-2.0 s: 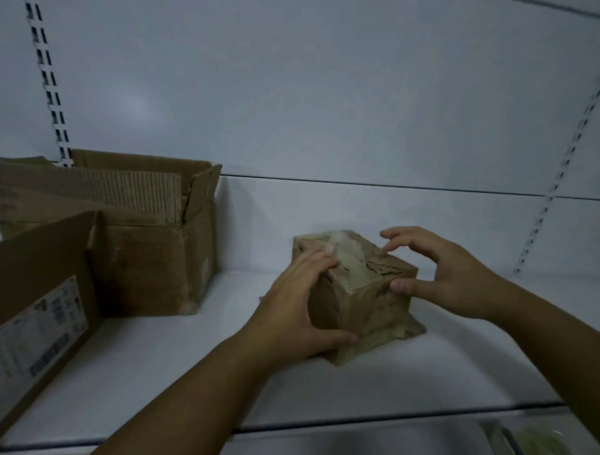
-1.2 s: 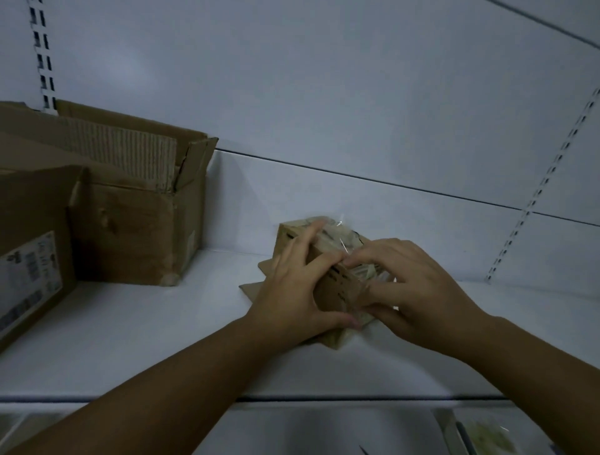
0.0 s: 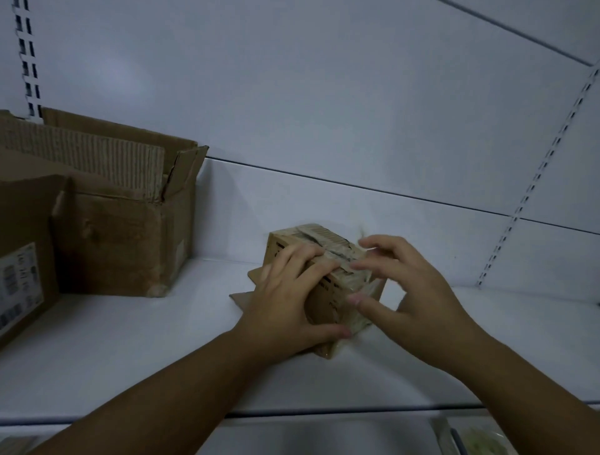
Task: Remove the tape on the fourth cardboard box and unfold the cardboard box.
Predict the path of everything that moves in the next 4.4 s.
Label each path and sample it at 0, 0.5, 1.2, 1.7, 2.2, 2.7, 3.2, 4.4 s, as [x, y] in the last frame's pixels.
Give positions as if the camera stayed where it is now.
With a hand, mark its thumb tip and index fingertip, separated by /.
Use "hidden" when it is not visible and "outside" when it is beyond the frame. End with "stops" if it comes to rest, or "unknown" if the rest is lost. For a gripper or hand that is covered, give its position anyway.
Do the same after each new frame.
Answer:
small brown cardboard box: [321, 286] [327, 287] [357, 305] [377, 301] [390, 301] [381, 301] [365, 299] [368, 298]
strip of clear packing tape: [349, 255] [360, 249] [364, 241] [342, 232] [328, 204] [335, 266] [329, 277] [315, 249]
left hand: [353, 327]/[341, 260] [349, 332]/[342, 262] [348, 235]/[338, 250] [331, 229]/[352, 236] [322, 190]/[337, 196] [326, 258]/[358, 234] [328, 257]/[349, 256] [309, 259]/[305, 226]
right hand: [347, 297]/[341, 262] [376, 246]/[389, 256] [392, 230]/[373, 203] [405, 322]/[394, 293] [430, 283]/[397, 263] [351, 292]/[332, 235] [341, 276]/[321, 250] [322, 267]/[318, 234]

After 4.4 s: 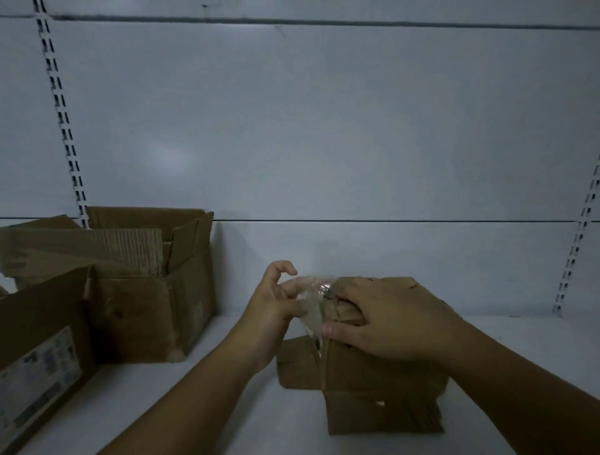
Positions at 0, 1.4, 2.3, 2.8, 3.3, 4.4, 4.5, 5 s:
small brown cardboard box: [377, 352] [345, 345] [343, 346] [342, 345] [337, 345] [338, 350] stops
strip of clear packing tape: [313, 300] [269, 296] [264, 288] [306, 309] [289, 312] [287, 303] [289, 301] [274, 291]
left hand: [308, 312]/[300, 278] [255, 275]/[278, 256] [270, 286]/[246, 235] [311, 313]/[305, 313] [278, 319]/[276, 300] [289, 297]/[283, 278] [287, 298]/[286, 279] [249, 279]/[296, 266]
right hand: [317, 322]/[319, 282] [330, 336]/[300, 299] [332, 337]/[302, 305] [329, 337]/[297, 302] [332, 340]/[300, 303] [278, 305]/[284, 300] [288, 298]/[290, 302] [306, 275]/[299, 288]

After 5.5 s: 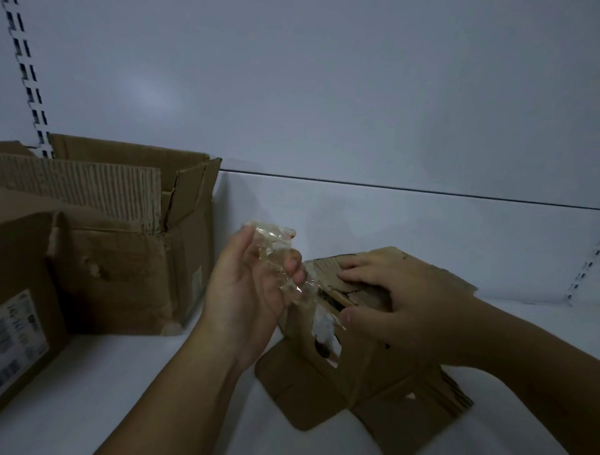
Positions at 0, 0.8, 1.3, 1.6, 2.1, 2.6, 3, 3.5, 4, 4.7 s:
small brown cardboard box: [373, 338] [376, 338] [418, 324] [421, 330] [425, 316] stops
strip of clear packing tape: [281, 258] [274, 278] [304, 274] [286, 270] [320, 250] [311, 257] [275, 262] [400, 331] hidden outside
left hand: [259, 226]/[297, 237] [264, 239]/[262, 264] [304, 266]/[303, 235] [264, 251]/[279, 221] [320, 259]/[312, 237] [311, 259]/[334, 241] [308, 271]/[344, 264] [381, 269]/[390, 310] outside outside
right hand: [328, 303]/[321, 258] [369, 333]/[340, 298] [439, 322]/[393, 280] [386, 270]/[377, 243] [322, 254]/[323, 242] [321, 253]/[308, 240] [305, 265]/[295, 244] [373, 379]/[347, 314] outside outside

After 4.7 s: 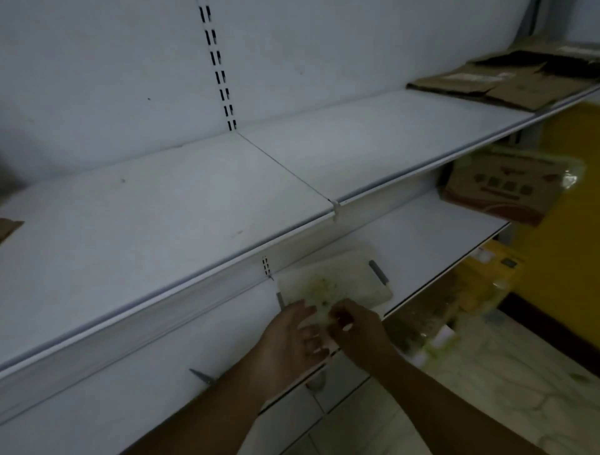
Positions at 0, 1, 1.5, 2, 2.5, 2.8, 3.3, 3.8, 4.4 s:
small brown cardboard box: [7, 228] [7, 228] [7, 228] [7, 228] [7, 228] [7, 228] outside outside outside
strip of clear packing tape: [323, 321] [298, 305] [302, 308] [312, 326] [312, 326] [312, 326] hidden hidden hidden
left hand: [312, 300]/[323, 308] [273, 332]/[278, 330] [267, 339]/[272, 336] [286, 334]/[280, 302] [474, 278]/[480, 227] [225, 33]/outside outside outside outside
right hand: [331, 325]/[328, 319] [291, 319]/[303, 296] [288, 319]/[309, 304] [317, 299]/[327, 279] [458, 284]/[474, 247] [292, 128]/[306, 72] outside outside outside

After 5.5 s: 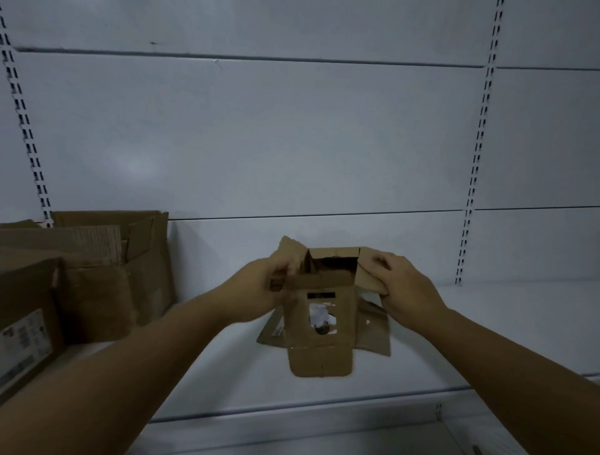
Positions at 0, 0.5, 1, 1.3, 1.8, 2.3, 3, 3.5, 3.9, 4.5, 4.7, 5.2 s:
small brown cardboard box: [323, 305] [326, 295] [305, 293] [294, 299] [321, 300] [320, 311] [339, 349] [331, 343] [334, 357] [348, 322] [352, 325] [348, 358]
left hand: [295, 293]/[297, 285] [300, 303]/[305, 296] [316, 364]/[316, 317] [310, 381]/[317, 341] [271, 317]/[283, 285] [244, 293]/[256, 290] [292, 353]/[290, 351] [305, 335]/[295, 326] [314, 331]/[299, 325] [321, 302]/[326, 297] [347, 295]/[356, 301] [321, 302]/[323, 308]
right hand: [378, 286]/[362, 251] [372, 279]/[361, 245] [315, 265]/[286, 260] [291, 274]/[268, 270] [332, 267]/[314, 268] [357, 292]/[335, 287] [339, 325]/[339, 315] [334, 345]/[323, 312] [329, 328]/[327, 319] [352, 302]/[348, 292] [360, 297]/[352, 282] [367, 353]/[349, 325]

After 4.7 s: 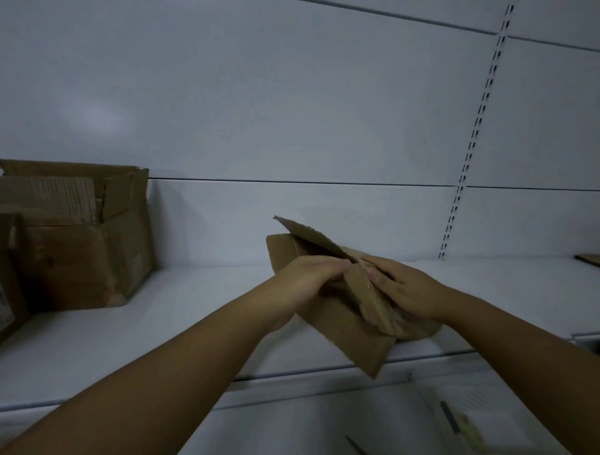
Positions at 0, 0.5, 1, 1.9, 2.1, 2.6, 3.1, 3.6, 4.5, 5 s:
small brown cardboard box: [349, 296] [343, 326] [352, 307] [464, 331] outside outside outside outside outside outside
left hand: [354, 264]/[361, 271] [321, 272]/[322, 278] [324, 288]/[315, 276] [398, 298]/[392, 272] [525, 317]/[500, 275] outside outside outside outside outside
right hand: [364, 267]/[352, 253] [365, 322]/[346, 296] [378, 299]/[415, 287] [549, 329]/[584, 310] outside outside outside outside outside outside

